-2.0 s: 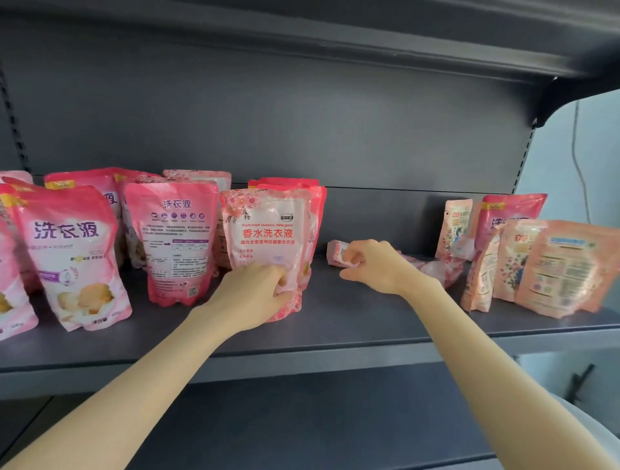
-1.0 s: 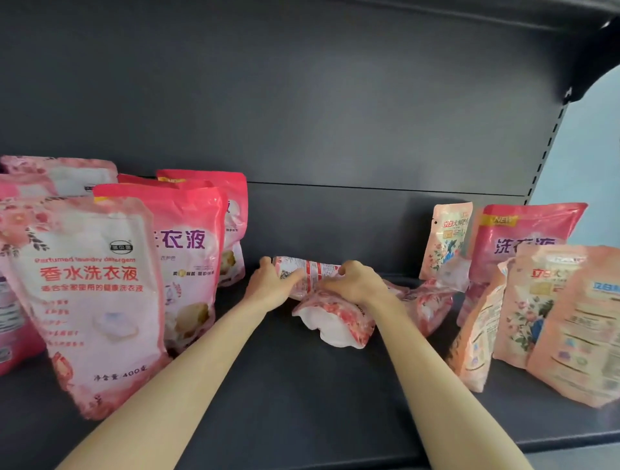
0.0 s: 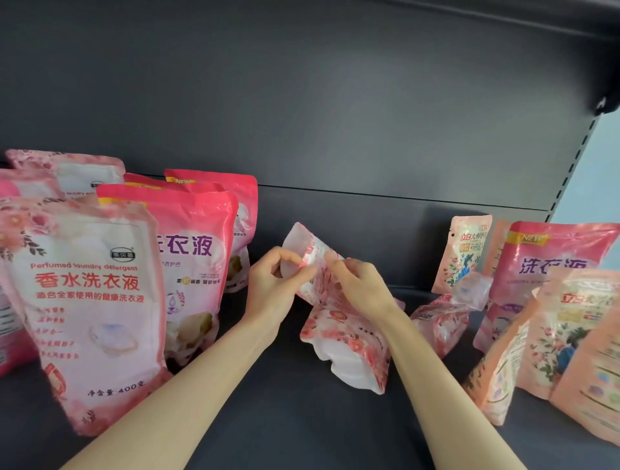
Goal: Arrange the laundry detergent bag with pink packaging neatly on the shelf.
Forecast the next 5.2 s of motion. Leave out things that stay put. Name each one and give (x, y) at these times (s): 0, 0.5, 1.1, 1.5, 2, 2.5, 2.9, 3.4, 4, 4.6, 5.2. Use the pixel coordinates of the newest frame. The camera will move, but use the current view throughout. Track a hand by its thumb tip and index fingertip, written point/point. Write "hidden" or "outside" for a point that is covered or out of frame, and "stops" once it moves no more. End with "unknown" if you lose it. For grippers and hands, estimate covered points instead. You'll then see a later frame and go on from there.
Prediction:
pale pink floral detergent pouch: (315, 264) (331, 274) (340, 256) (339, 270) (339, 243) (312, 233) (303, 237) (303, 234) (342, 215) stops
pale pink floral detergent pouch: (349, 344) (349, 344) (349, 344) (349, 344) (349, 344) (349, 344) (349, 344) (349, 344) (340, 343) (314, 395) (325, 309)
left hand: (318, 268)/(302, 267) (336, 257)/(323, 238) (324, 254)/(315, 248) (339, 261)/(307, 223) (328, 250)/(321, 239) (303, 240)/(293, 229) (299, 272)/(280, 257) (298, 274)/(274, 265) (338, 337)/(315, 342) (310, 386)/(322, 342) (305, 357)/(296, 308)
right hand: (320, 250)/(344, 282) (340, 231)/(324, 249) (368, 243)/(346, 238) (347, 245)/(342, 234) (355, 217)/(356, 205) (335, 206)/(330, 198) (322, 229)/(327, 216) (330, 232)/(339, 216) (352, 326)/(356, 304) (333, 361)/(358, 355) (331, 306)/(365, 257)

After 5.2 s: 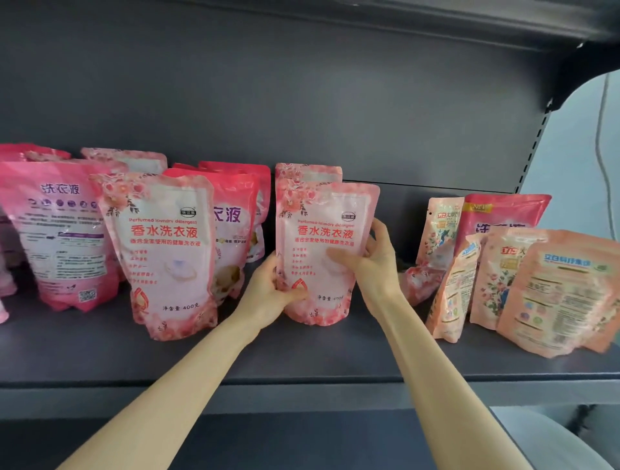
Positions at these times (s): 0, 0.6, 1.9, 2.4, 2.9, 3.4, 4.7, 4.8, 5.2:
pale pink floral detergent pouch: (323, 252) (305, 233) (305, 203) stops
small peach detergent pouch: (454, 293) (454, 293) (454, 293) (467, 293) (460, 290) (438, 288) (274, 259) (274, 259) (275, 265)
small peach detergent pouch: (557, 296) (557, 296) (557, 296) (557, 296) (563, 304) (530, 298) (327, 255) stops
left hand: (309, 291)/(303, 255) (297, 278)/(279, 254) (307, 254)/(300, 232) (446, 280)/(422, 242) (523, 274)/(494, 215) (477, 263)/(470, 249) (275, 232)/(274, 206) (274, 231)/(273, 204) (292, 215)/(287, 190)
right hand: (327, 254)/(352, 221) (311, 262)/(320, 234) (343, 246)/(345, 229) (527, 266)/(509, 231) (592, 268)/(579, 229) (563, 269)/(556, 254) (329, 226)/(321, 206) (329, 225)/(321, 204) (350, 218)/(350, 204)

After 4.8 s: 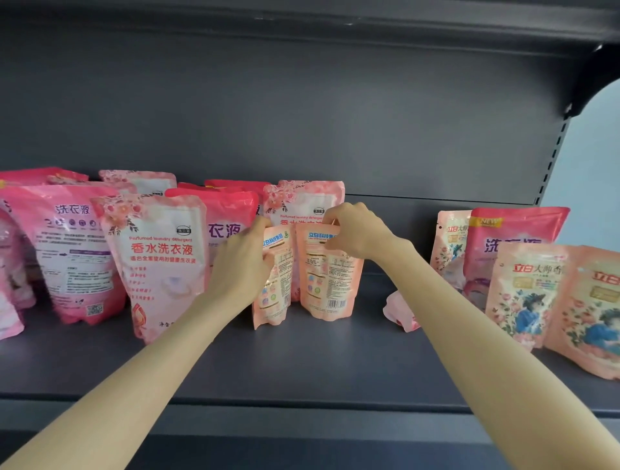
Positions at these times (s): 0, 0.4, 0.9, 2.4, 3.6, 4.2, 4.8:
pale pink floral detergent pouch: (402, 311) (402, 311) (416, 304) (415, 287) (417, 268) (400, 252) (415, 242)
left hand: (270, 248)/(270, 221) (286, 231)/(282, 207) (394, 308)/(384, 291) (426, 323)/(410, 278) (399, 303)/(382, 291) (387, 285)/(369, 279) (397, 300)/(386, 286)
right hand: (328, 241)/(321, 220) (347, 234)/(348, 220) (421, 297)/(413, 280) (429, 300)/(421, 276) (423, 275)/(427, 258) (406, 257)/(411, 246) (423, 283)/(427, 262)

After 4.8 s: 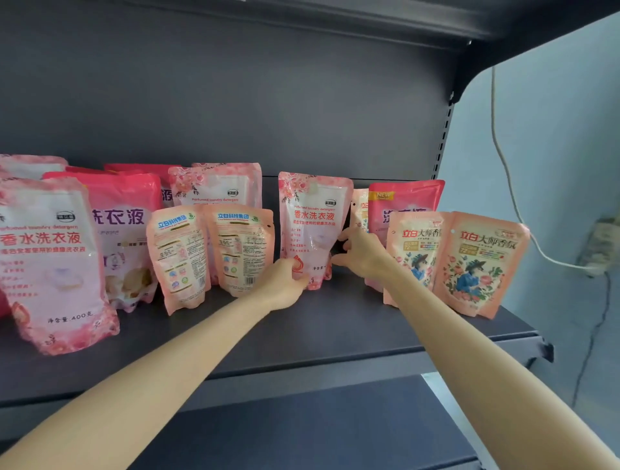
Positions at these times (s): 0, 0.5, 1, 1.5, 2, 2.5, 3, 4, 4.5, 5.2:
small peach detergent pouch: (414, 254) (414, 254) (422, 261) (381, 262) (287, 272) (290, 273) (296, 277) stops
small peach detergent pouch: (480, 265) (480, 265) (492, 266) (452, 264) (358, 267) stops
hot pink detergent pouch: (399, 205) (399, 205) (399, 205) (399, 205) (399, 205) (399, 205) (403, 239) (384, 227) stops
left hand: (309, 272)/(301, 261) (362, 211)/(356, 206) (443, 224)/(425, 205) (390, 222)/(387, 230) (302, 226)/(295, 225) (317, 218)/(312, 202) (394, 196)/(386, 180) (373, 197)/(370, 189) (375, 191)/(374, 186) (369, 187)/(368, 179)
right hand: (332, 254)/(337, 235) (406, 205)/(407, 197) (458, 229)/(455, 212) (428, 242)/(448, 231) (339, 242)/(358, 234) (357, 224)/(362, 218) (433, 199)/(430, 189) (400, 196)/(409, 192) (399, 194)/(402, 189) (399, 191)/(408, 189)

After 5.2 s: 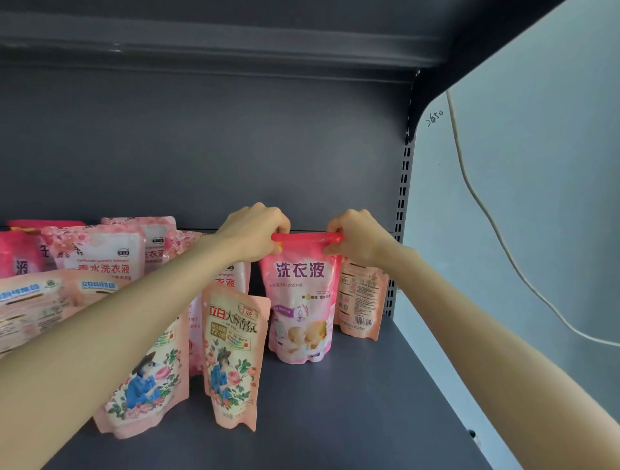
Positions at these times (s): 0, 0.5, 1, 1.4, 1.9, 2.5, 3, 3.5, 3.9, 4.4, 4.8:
small peach detergent pouch: (147, 378) (147, 378) (147, 378) (147, 378) (147, 378) (136, 363) (116, 358) (49, 357) (29, 360) (15, 363) (15, 363)
small peach detergent pouch: (233, 356) (233, 356) (233, 356) (233, 356) (233, 356) (233, 356) (233, 356) (233, 356) (233, 356) (234, 351) (238, 340)
hot pink detergent pouch: (302, 298) (302, 300) (294, 282) stops
left hand: (283, 247)/(284, 236) (284, 243)/(288, 233) (254, 216)/(262, 191) (80, 303)/(102, 232) outside (70, 430)/(91, 355) (65, 402)/(85, 362) (0, 399)/outside outside (170, 415)/(174, 362) (203, 390)/(198, 357)
right hand: (327, 250)/(338, 248) (327, 249)/(328, 241) (306, 230)/(306, 210) (207, 271)/(210, 227) (24, 353)/(54, 290) (100, 369)/(157, 310) (86, 381)/(134, 353) (23, 383)/(67, 348) (34, 403)/(84, 368) (199, 404)/(239, 384) (220, 375)/(258, 349)

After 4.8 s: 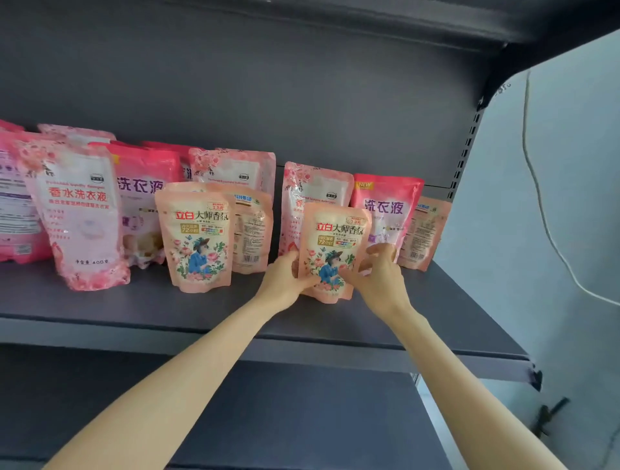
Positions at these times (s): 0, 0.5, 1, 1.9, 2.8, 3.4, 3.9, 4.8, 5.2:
small peach detergent pouch: (332, 252) (253, 248) (249, 246) (240, 248) stops
hot pink detergent pouch: (386, 215) (386, 215) (386, 215) (392, 222) (382, 213) (402, 202) stops
small peach detergent pouch: (423, 234) (423, 234) (423, 234) (423, 234) (423, 234) (421, 230) (426, 232) (373, 238) (372, 237)
small peach detergent pouch: hidden hidden hidden hidden (435, 211) (435, 211) (435, 211) (440, 214) (421, 213)
left hand: (320, 276)/(310, 257) (246, 267)/(226, 263) (235, 273)/(215, 282) (381, 257)/(351, 235) (369, 244)/(350, 230) (381, 236)/(368, 238) (429, 238)/(409, 217) (374, 246)/(373, 229) (372, 244)/(372, 228)
right hand: (340, 264)/(365, 251) (262, 259)/(283, 242) (275, 278)/(288, 260) (399, 226)/(411, 206) (385, 210)/(389, 204) (421, 205)/(418, 199) (438, 214)/(441, 210) (409, 201)/(408, 194) (395, 202)/(402, 188)

